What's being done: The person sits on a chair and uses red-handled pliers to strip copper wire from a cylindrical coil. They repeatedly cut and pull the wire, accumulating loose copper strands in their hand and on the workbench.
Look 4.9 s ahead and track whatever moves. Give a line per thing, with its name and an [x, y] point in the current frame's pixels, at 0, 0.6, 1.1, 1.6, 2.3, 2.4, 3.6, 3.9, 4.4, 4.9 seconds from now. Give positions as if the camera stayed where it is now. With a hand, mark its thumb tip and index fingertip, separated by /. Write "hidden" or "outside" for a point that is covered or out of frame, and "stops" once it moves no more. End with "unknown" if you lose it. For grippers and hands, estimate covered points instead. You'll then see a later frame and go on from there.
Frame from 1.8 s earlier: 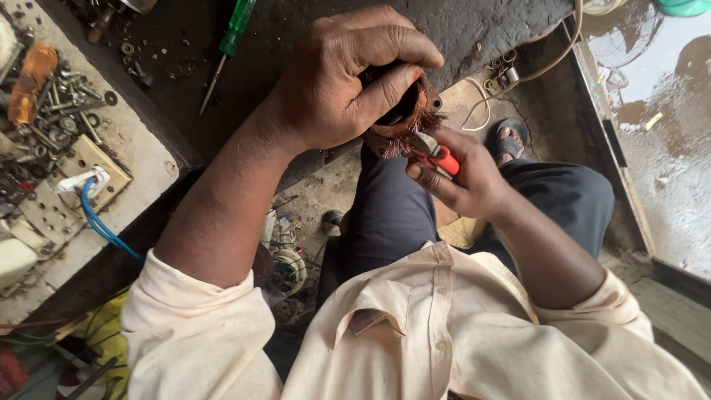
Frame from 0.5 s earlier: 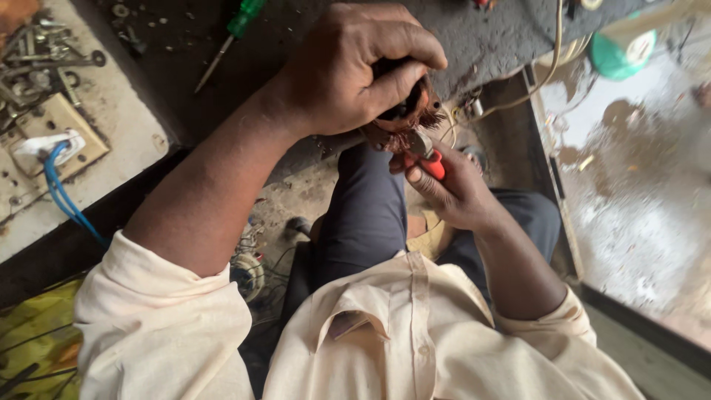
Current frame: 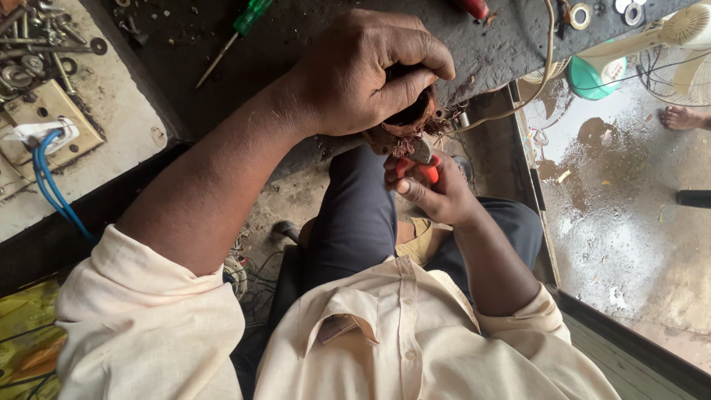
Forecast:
red-handled cutting pliers: [422, 162] [425, 163] [422, 157] [419, 154] [413, 162] [411, 164] [463, 159] [452, 145] [466, 124] [492, 107]
left hand: [432, 76]/[442, 72] [435, 76]/[442, 78] [430, 66]/[444, 66] [424, 71]/[438, 68] [428, 81]/[439, 74] [430, 81]/[441, 74] [435, 69]/[445, 60] [431, 67]/[442, 58] [430, 68]/[444, 58] [431, 71]/[445, 66]
right hand: [399, 184]/[394, 167] [386, 166]/[387, 149] [407, 175]/[394, 162] [407, 172]/[389, 160] [386, 177]/[383, 171] [386, 176]/[382, 165] [427, 142]/[470, 123] [408, 131]/[456, 108] [414, 124]/[461, 86] [438, 118]/[454, 92]

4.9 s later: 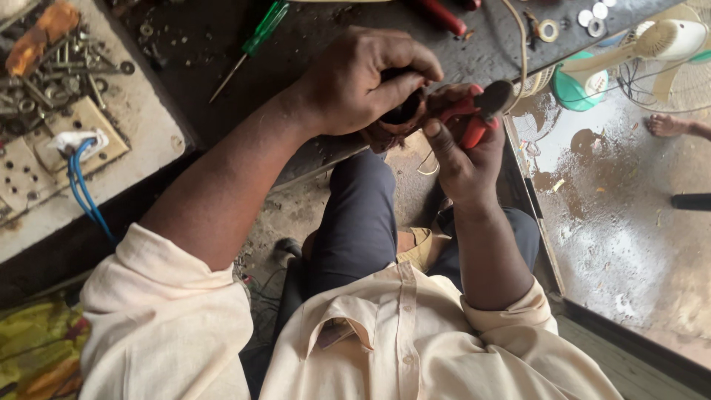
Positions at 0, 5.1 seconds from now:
copper-wound stator coil: [398, 109] [383, 112]
red-handled cutting pliers: [475, 111] [401, 162]
left hand: [419, 81]/[431, 76] [399, 96]/[397, 86]
right hand: [428, 123]/[441, 100] [394, 190]/[392, 184]

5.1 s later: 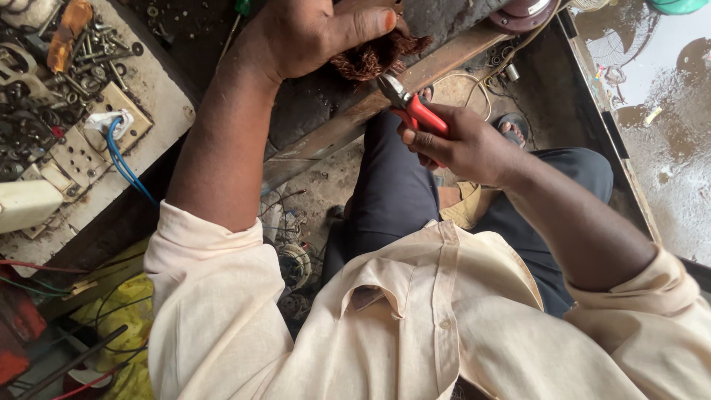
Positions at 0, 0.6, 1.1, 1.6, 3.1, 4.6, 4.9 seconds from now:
copper-wound stator coil: [372, 47] [373, 42] [373, 25] [374, 4] [387, 24] [383, 24] [388, 31]
red-handled cutting pliers: [412, 108] [405, 108] [413, 102] [430, 84] [427, 95] [416, 88] [420, 99]
right hand: [405, 138]/[406, 134] [396, 124]/[396, 112] [398, 120]/[397, 107] [421, 120]/[415, 108] [410, 105]/[406, 92] [412, 110]/[398, 93] [419, 115]/[400, 97]

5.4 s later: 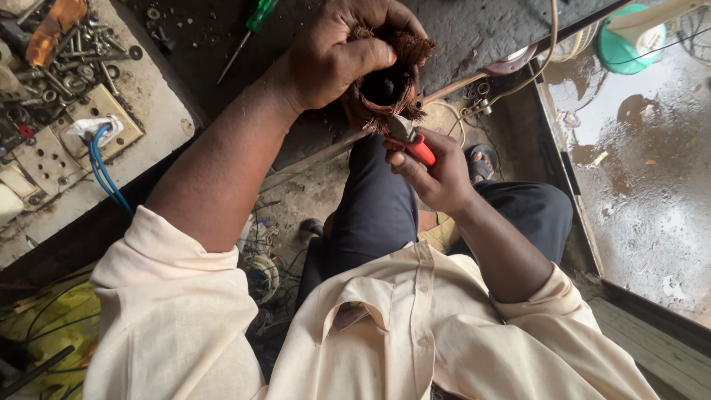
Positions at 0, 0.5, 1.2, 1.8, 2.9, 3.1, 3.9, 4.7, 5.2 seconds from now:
copper-wound stator coil: [384, 84] [388, 94] [386, 82] [390, 92] [395, 105] [397, 110] [406, 111] [400, 107] [397, 100]
red-handled cutting pliers: [411, 141] [416, 144] [411, 149] [425, 152] [429, 163] [430, 169] [428, 170] [415, 171] [403, 152]
left hand: [383, 52]/[420, 42] [385, 57]/[378, 51] [387, 55]/[416, 43] [393, 60]/[420, 51] [400, 77]/[428, 68] [406, 85]/[429, 80] [408, 89]/[432, 85] [403, 71]/[426, 72] [399, 67]/[428, 62]
right hand: [393, 159]/[390, 146] [387, 158]/[392, 138] [403, 171]/[394, 161] [414, 174]/[411, 161] [421, 182]/[422, 172] [419, 188]/[419, 184] [420, 193]/[412, 186] [396, 175]/[390, 167] [394, 147]/[392, 116]

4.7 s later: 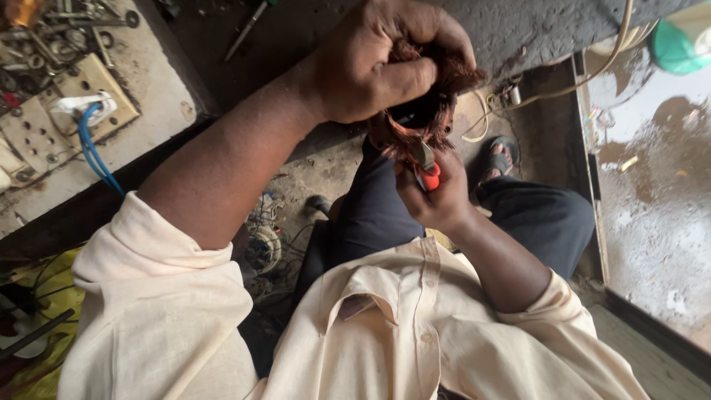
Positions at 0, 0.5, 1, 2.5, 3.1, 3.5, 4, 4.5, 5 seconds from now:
copper-wound stator coil: [418, 106] [416, 97] [414, 91] [409, 102] [405, 94] [407, 84] [412, 88] [405, 95] [421, 89]
red-handled cutting pliers: [427, 169] [416, 148] [426, 158] [424, 166] [424, 155] [427, 140] [432, 151] [397, 161] [437, 170]
left hand: [425, 64]/[453, 67] [421, 60]/[456, 56] [423, 47]/[455, 48] [420, 65]/[441, 63] [418, 41]/[442, 44] [412, 43]/[434, 35] [418, 54]/[444, 46] [408, 69]/[436, 67] [422, 53]/[445, 50]
right hand: [406, 171]/[400, 163] [407, 141]/[407, 108] [412, 178]/[390, 159] [401, 195]/[397, 175] [413, 158]/[404, 127] [404, 146]/[401, 129] [403, 167]/[388, 135] [393, 184]/[364, 158] [463, 191]/[419, 179]

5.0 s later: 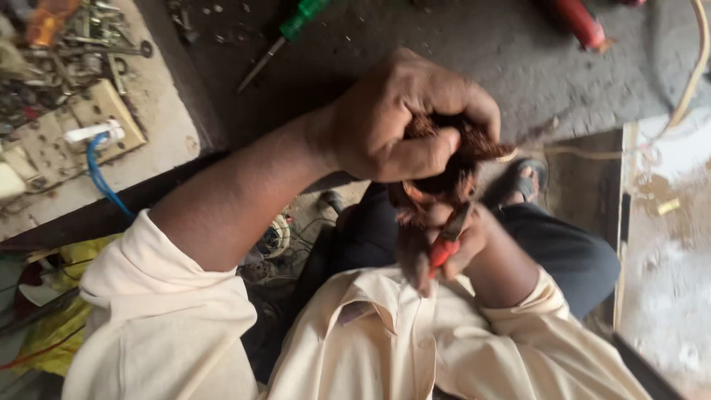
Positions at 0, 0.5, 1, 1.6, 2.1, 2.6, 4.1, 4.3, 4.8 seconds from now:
copper-wound stator coil: [442, 172] [442, 168] [425, 129] [425, 172] [412, 181] [405, 194] [431, 176] [416, 167] [443, 179]
red-handled cutting pliers: [447, 242] [483, 250] [486, 238] [439, 274] [443, 293] [443, 297] [457, 220] [457, 220] [461, 215]
left hand: [448, 137]/[475, 133] [459, 138]/[489, 128] [429, 97]/[457, 81] [451, 208]/[423, 168] [419, 208]/[420, 190] [427, 217]/[415, 205] [432, 201]/[430, 212] [421, 191]/[418, 195] [413, 195]/[386, 126]
right hand: [471, 266]/[427, 253] [473, 286]/[434, 259] [457, 265]/[464, 228] [418, 308]/[422, 274] [419, 323]/[422, 292] [426, 331]/[429, 286] [441, 239]/[441, 224] [441, 242]/[442, 216] [449, 241]/[449, 216]

